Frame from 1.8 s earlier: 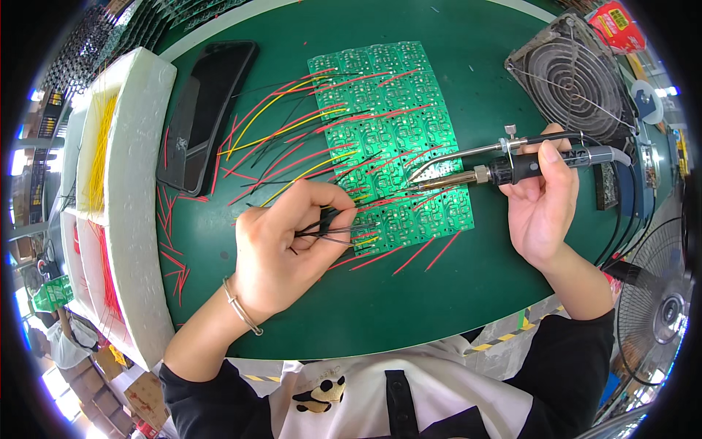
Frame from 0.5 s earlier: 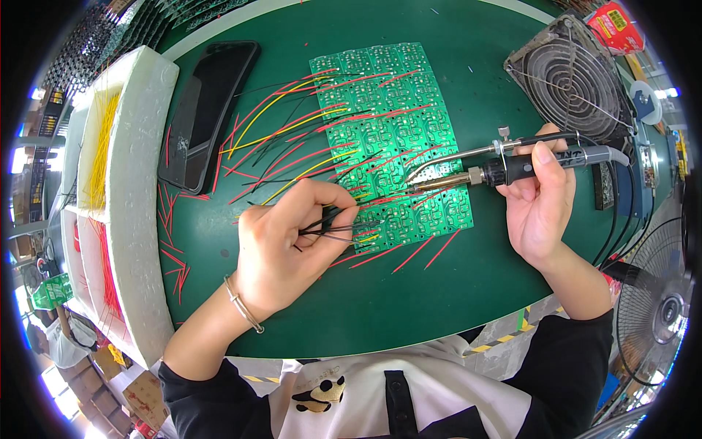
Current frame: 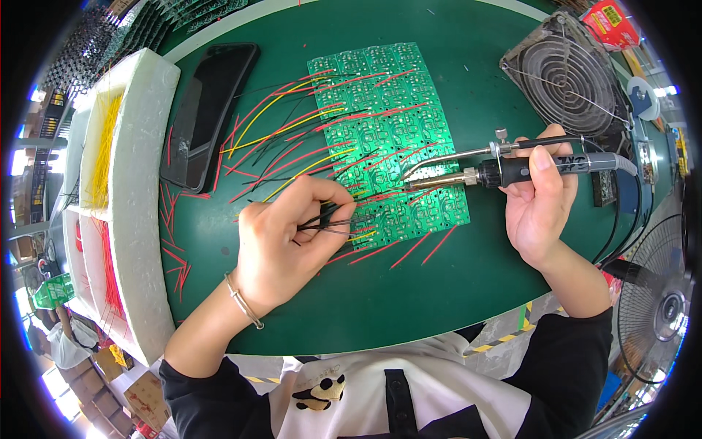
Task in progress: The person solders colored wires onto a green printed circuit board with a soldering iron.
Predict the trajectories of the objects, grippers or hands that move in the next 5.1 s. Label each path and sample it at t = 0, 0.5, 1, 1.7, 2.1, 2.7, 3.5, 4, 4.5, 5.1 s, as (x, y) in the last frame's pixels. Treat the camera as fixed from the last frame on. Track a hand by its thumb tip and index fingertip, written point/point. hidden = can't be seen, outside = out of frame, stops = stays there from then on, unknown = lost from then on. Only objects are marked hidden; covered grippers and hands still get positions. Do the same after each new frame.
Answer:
soldering iron: (507, 171) (518, 146) (525, 142) (522, 204) (519, 210) (512, 206) stops
bunch of black wires: (321, 222) (321, 212) (274, 198) (335, 232) (336, 234) (334, 236) (335, 236) (335, 236) hidden hidden
left hand: (340, 216)/(334, 205) (339, 211)/(334, 200) (282, 202)/(274, 209) (355, 234)/(344, 232) (354, 232)/(342, 235) (356, 235)/(342, 239) unknown
right hand: (538, 148)/(528, 156) (544, 124)/(532, 138) (552, 122)/(535, 142) (548, 189)/(542, 200) (542, 193)/(540, 204) (536, 190)/(535, 202) (535, 189)/(532, 200) (534, 187)/(535, 200) stops

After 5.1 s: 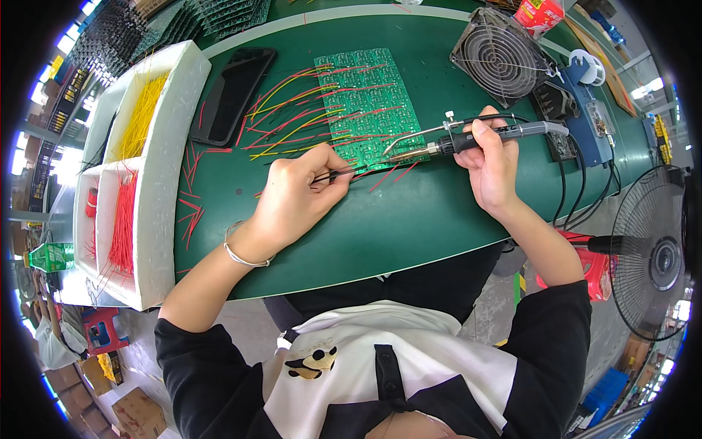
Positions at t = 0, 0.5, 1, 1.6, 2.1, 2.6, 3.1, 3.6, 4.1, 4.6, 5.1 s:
soldering iron: (462, 142) (460, 140) (463, 139) (461, 141) (463, 142) (469, 124) (443, 75) (448, 68) (446, 68) (453, 66) (451, 72)
bunch of black wires: hidden (330, 175) (331, 175) (331, 175) (332, 177) (331, 173) (348, 172) (65, 139) (72, 168) hidden hidden
bunch of yellow wires: hidden hidden hidden hidden hidden hidden hidden hidden hidden (151, 102) (124, 109)
right hand: (475, 122)/(485, 138) (473, 119)/(482, 136) (477, 119)/(484, 135) (472, 121)/(483, 136) (476, 121)/(485, 137) (484, 106)/(486, 120) (455, 60)/(457, 77) (456, 55)/(458, 72) (455, 56)/(457, 71) (457, 57)/(459, 71) (454, 61)/(456, 78)

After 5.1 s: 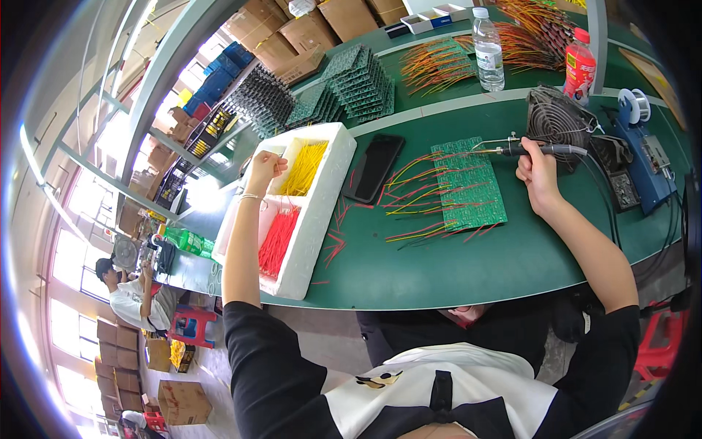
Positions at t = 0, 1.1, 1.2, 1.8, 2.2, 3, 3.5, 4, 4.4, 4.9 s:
soldering iron: (523, 149) (523, 151) (519, 149) (523, 148) (532, 139) (529, 145) (534, 147) (529, 143) (516, 147) (514, 160)
green circuit board panel: (467, 182) (467, 182) (467, 182) (467, 182) (466, 185) (483, 213) stops
bunch of yellow wires: (283, 160) (283, 125) (275, 118) (349, 129) (425, 120) (240, 331) (333, 198) (397, 162) (415, 173) (417, 176)
left hand: (279, 158)/(281, 160) (284, 141)/(287, 147) (279, 134)/(284, 138) (357, 142)/(360, 147) (423, 124)/(420, 127) (325, 432)/(347, 401) (298, 232)/(329, 182) (414, 170)/(412, 173) (428, 189)/(427, 189) (431, 191)/(428, 193)
right hand: (523, 140)/(527, 154) (526, 141)/(532, 158) (524, 140)/(530, 157) (523, 140)/(523, 146) (533, 130)/(534, 143) (531, 135)/(531, 147) (536, 138)/(536, 150) (530, 137)/(530, 144) (518, 142)/(513, 142) (522, 147)/(515, 154)

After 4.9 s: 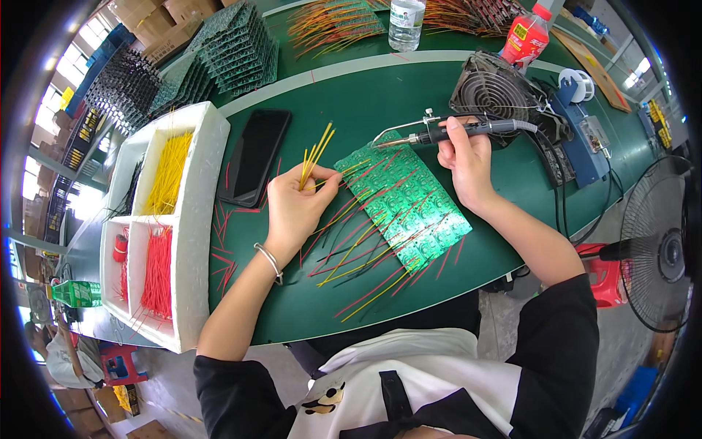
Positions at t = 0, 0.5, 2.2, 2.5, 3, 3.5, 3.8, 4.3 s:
soldering iron: (441, 135) (444, 139) (446, 144) (445, 143) (449, 140) (450, 125) (457, 121) (456, 114)
bunch of yellow wires: (313, 160) (318, 162) (323, 165) (322, 165) (323, 165) (319, 161) (300, 143) (276, 124)
left hand: (332, 179)/(329, 180) (336, 181)/(332, 182) (338, 181)/(336, 182) (338, 181)/(336, 183) (339, 181)/(337, 183) (335, 176)/(331, 177) (305, 164)/(305, 174) (273, 150)/(279, 157)
right hand: (454, 120)/(442, 127) (456, 122)/(448, 131) (462, 128)/(449, 135) (462, 128)/(449, 135) (468, 124)/(452, 133) (464, 112)/(450, 120) (473, 105)/(457, 119) (476, 99)/(459, 110)

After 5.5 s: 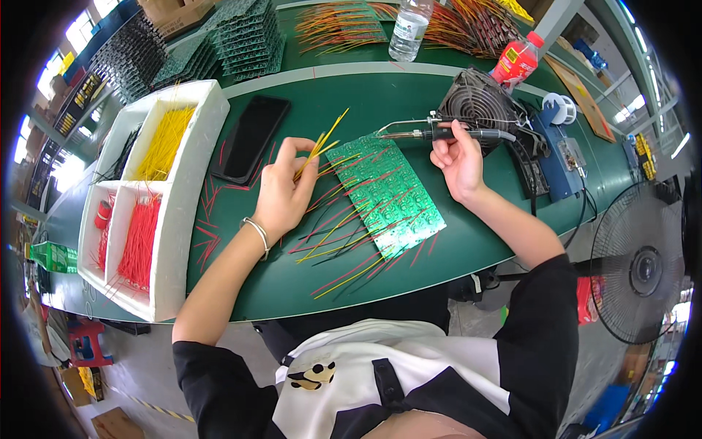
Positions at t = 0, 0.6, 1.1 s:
soldering iron: (442, 134) (445, 130) (443, 154)
bunch of yellow wires: (318, 147) (327, 173) (336, 183)
left hand: (314, 163)/(310, 159) (328, 188)/(320, 187) (330, 192)/(328, 190)
right hand: (458, 122)/(444, 130) (445, 131)/(444, 123) (453, 140)/(445, 148)

